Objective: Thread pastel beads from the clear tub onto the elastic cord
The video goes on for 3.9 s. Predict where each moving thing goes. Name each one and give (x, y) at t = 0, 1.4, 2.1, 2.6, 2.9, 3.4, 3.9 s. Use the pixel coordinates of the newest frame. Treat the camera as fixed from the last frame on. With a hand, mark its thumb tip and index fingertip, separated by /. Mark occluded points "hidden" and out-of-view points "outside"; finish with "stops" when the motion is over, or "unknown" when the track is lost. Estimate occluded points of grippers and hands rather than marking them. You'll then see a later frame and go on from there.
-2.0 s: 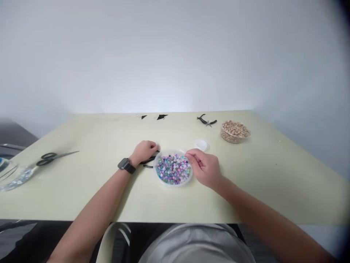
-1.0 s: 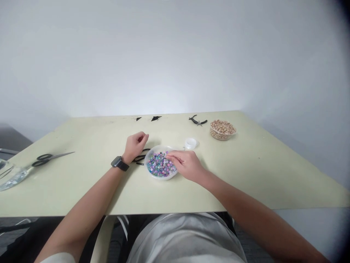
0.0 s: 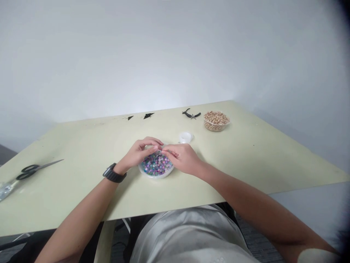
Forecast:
clear elastic cord: (161, 149) (164, 148) (166, 149) (165, 148) (162, 145) (143, 150) (144, 150)
small pastel bead: (160, 148) (171, 143) hidden hidden hidden hidden hidden
left hand: (159, 148)/(161, 151) (161, 155)/(159, 157) (162, 155)/(158, 157) (161, 153)/(157, 156) (154, 146)/(150, 151) (112, 152)/(109, 156) (117, 146)/(114, 151)
right hand: (164, 153)/(165, 159) (173, 141)/(172, 145) (174, 144)/(174, 150) (174, 145)/(174, 151) (173, 142)/(177, 148) stops

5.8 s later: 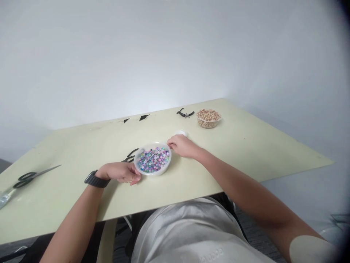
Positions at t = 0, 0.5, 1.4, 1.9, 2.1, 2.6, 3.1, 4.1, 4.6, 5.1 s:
left hand: (141, 180)/(130, 185) (141, 175)/(131, 171) (139, 171)/(129, 171) (138, 170)/(129, 171) (138, 164)/(128, 167) (139, 158)/(129, 162) (130, 170)/(119, 176) (140, 189)/(130, 193) (142, 185)/(133, 190) (136, 182)/(119, 185)
right hand: (173, 146)/(174, 151) (174, 150)/(174, 153) (179, 155)/(174, 159) (183, 159)/(176, 165) (182, 159)/(176, 165) (177, 161)/(173, 164) (175, 147)/(174, 152) (172, 147)/(172, 152) (171, 147)/(171, 151) (169, 146)/(169, 150)

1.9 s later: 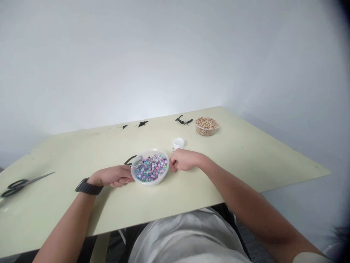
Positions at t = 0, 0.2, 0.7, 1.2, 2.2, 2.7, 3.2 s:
left hand: (135, 178)/(126, 179) (135, 173)/(125, 175) (137, 166)/(126, 170) (127, 179)/(115, 185) (137, 199)/(126, 204) (139, 195)/(129, 201) (132, 192)/(115, 195)
right hand: (181, 168)/(175, 173) (181, 168)/(175, 174) (175, 169)/(172, 172) (174, 155)/(173, 160) (170, 155)/(170, 160) (169, 155)/(169, 159) (168, 154)/(168, 158)

